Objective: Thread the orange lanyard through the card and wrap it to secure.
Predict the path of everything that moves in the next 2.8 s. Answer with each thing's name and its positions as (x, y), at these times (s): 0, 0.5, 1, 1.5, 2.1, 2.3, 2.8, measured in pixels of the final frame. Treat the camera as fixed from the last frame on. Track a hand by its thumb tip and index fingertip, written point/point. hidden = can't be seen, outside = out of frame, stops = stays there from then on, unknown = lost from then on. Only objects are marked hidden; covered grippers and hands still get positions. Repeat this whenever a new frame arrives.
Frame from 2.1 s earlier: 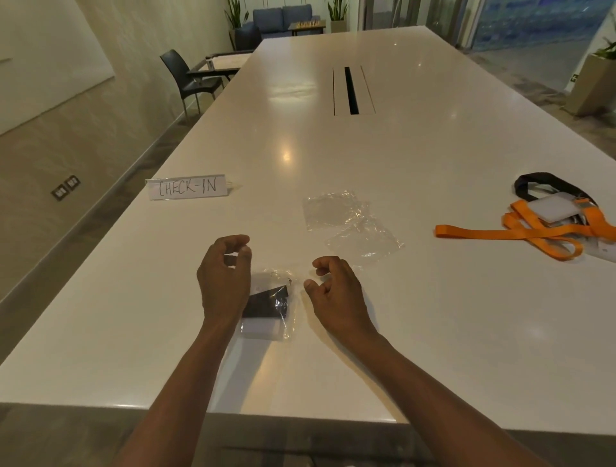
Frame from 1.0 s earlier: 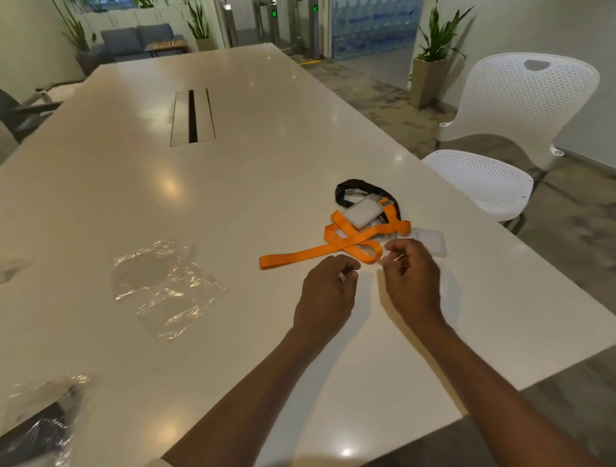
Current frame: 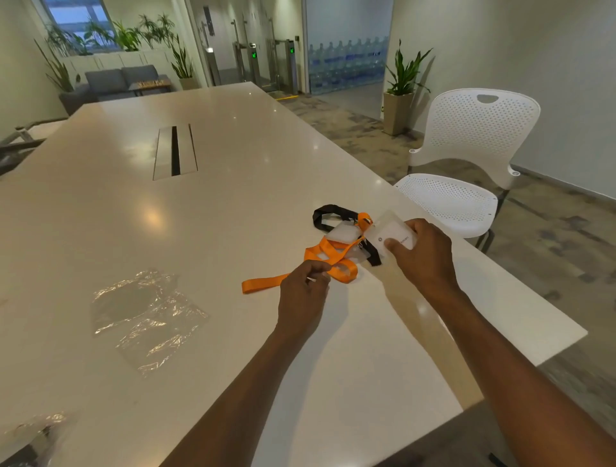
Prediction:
ID card with orange lanyard: (389, 235) (295, 225) (174, 237) (159, 242) (162, 243) (168, 255) (214, 271)
left hand: (325, 275)/(332, 270) (274, 244)/(278, 237) (131, 249)/(151, 246) (102, 244)/(127, 245) (129, 240)/(141, 249) (143, 247)/(152, 259) (173, 270)/(188, 270)
right hand: (386, 239)/(405, 225) (286, 224)/(291, 220) (179, 270)/(181, 245) (157, 274)/(147, 293) (109, 270)/(121, 292) (109, 236)/(140, 246) (136, 201)/(160, 201)

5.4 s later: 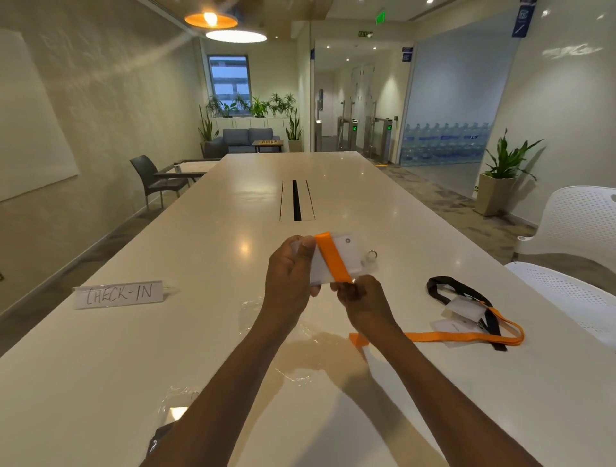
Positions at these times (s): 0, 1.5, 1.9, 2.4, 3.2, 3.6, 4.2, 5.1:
ID card with orange lanyard: (333, 258) (356, 318) (362, 262) (339, 242) (297, 240) (298, 273) (326, 283) (355, 329)
left hand: (310, 238)/(315, 247) (334, 291)/(333, 305) (316, 232)/(327, 252) (305, 219)/(312, 225) (263, 225)/(270, 237) (282, 259)/(284, 260) (328, 303)/(330, 290) (367, 353)/(340, 308)
right hand: (343, 285)/(333, 287) (356, 204)/(356, 215) (348, 276)/(350, 284) (331, 296)/(321, 316) (307, 291)/(302, 311) (312, 290)/(305, 317) (336, 248)/(328, 281) (366, 332)/(383, 306)

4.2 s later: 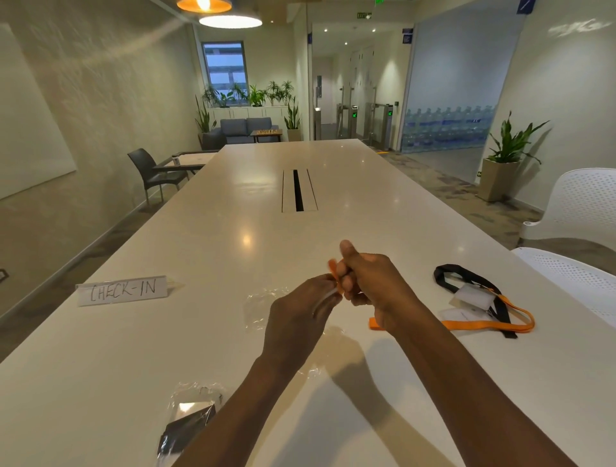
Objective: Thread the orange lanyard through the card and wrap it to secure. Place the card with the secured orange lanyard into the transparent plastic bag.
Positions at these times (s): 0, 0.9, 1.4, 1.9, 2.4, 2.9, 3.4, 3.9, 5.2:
ID card with orange lanyard: (335, 276) (366, 322) (403, 359) (420, 364) (411, 371) stops
transparent plastic bag: (314, 358) (314, 358) (314, 358) (314, 358) (314, 358) (314, 358) (314, 358) (319, 333) (315, 346)
left hand: (335, 296)/(338, 283) (377, 346)/(348, 300) (407, 365)/(383, 360) (420, 367)/(391, 359) (404, 357)/(380, 343) (370, 371)/(368, 363) (305, 358)/(308, 361) (300, 356)/(307, 346) (329, 378)/(313, 309)
right hand: (343, 240)/(336, 273) (375, 324)/(391, 297) (412, 363)/(407, 327) (416, 365)/(420, 336) (429, 341)/(430, 334) (384, 342)/(381, 336) (336, 337)/(347, 316) (340, 335)/(340, 332) (335, 339)/(338, 335)

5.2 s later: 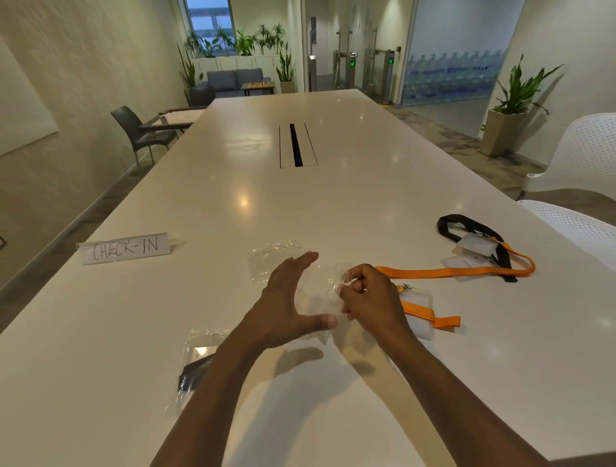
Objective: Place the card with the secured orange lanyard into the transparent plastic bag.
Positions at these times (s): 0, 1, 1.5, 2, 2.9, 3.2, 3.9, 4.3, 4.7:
ID card with orange lanyard: (417, 312) (417, 312) (417, 312) (417, 312) (425, 311) (415, 292) (381, 287) (370, 296) (364, 304)
transparent plastic bag: (322, 292) (328, 285) (340, 299) (381, 312) (394, 313) (363, 302) (356, 297) (353, 303) (353, 307)
left hand: (338, 319)/(320, 257) (350, 303)/(319, 267) (351, 319)/(335, 283) (389, 335)/(374, 296) (407, 335)/(393, 295) (372, 321)/(352, 285) (373, 306)/(348, 275) (372, 312)/(351, 279) (365, 315)/(354, 282)
right hand: (342, 286)/(345, 282) (336, 306)/(338, 306) (404, 286)/(390, 278) (461, 332)/(456, 305) (415, 317)/(428, 288) (411, 292)/(429, 275) (368, 290)/(391, 270) (369, 291)/(375, 279) (366, 299)/(356, 305)

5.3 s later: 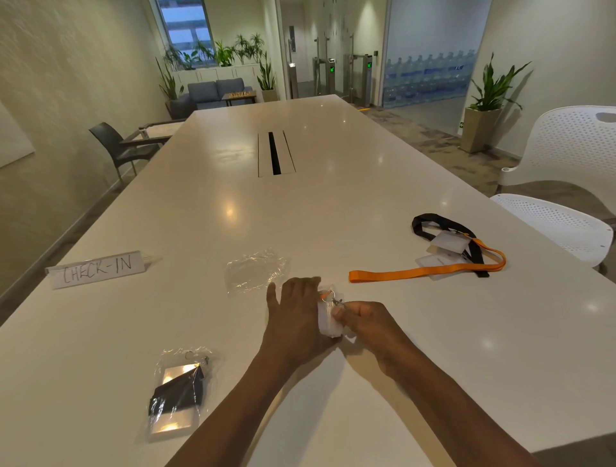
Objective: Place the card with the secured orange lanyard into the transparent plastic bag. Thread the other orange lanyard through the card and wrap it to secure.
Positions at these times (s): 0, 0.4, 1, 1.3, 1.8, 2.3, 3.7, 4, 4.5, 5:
ID card with orange lanyard: (328, 313) (328, 313) (313, 294) (314, 300) (317, 315) (322, 318) (239, 367) (216, 383) (225, 377) (225, 377)
transparent plastic bag: (324, 315) (326, 313) (313, 294) (315, 299) (317, 314) (324, 315) (240, 369) (218, 382) (229, 366) (229, 366)
left hand: (344, 330)/(321, 278) (340, 324)/(330, 287) (323, 300)/(315, 275) (306, 279)/(320, 284) (299, 271)/(312, 281) (295, 280)/(300, 289) (223, 315)/(221, 327) (210, 328)/(203, 342) (225, 305)/(217, 299) (367, 307)/(364, 298)
right hand: (334, 307)/(330, 321) (329, 305)/(328, 318) (325, 299)/(332, 296) (331, 280)/(339, 260) (339, 280)/(342, 279) (341, 279)/(344, 284) (255, 319)/(256, 327) (238, 336)/(242, 339) (280, 322)/(283, 322) (383, 303)/(382, 301)

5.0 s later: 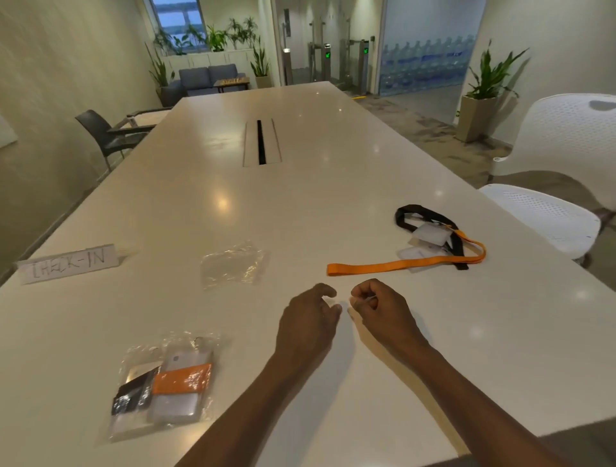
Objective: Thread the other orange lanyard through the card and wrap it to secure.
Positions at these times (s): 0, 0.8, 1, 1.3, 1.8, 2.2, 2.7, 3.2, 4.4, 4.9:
ID card with orange lanyard: (431, 235) (431, 235) (437, 232) (440, 230) (420, 198) (371, 178) (306, 198) (291, 221) (283, 225) (318, 252)
left hand: (343, 301)/(340, 292) (447, 248)/(431, 226) (450, 243)/(426, 219) (430, 232)/(427, 223) (412, 198)/(414, 204) (368, 187)/(373, 171) (295, 206)/(301, 197) (286, 203)/(288, 219) (284, 212)/(292, 222) (313, 240)/(316, 242)
right hand: (360, 297)/(359, 295) (479, 256)/(473, 250) (479, 256)/(470, 249) (477, 255)/(468, 249) (482, 245)/(486, 239) (408, 200)/(409, 189) (337, 214)/(331, 217) (307, 238)/(297, 250) (281, 194)/(288, 219) (292, 187)/(312, 191)

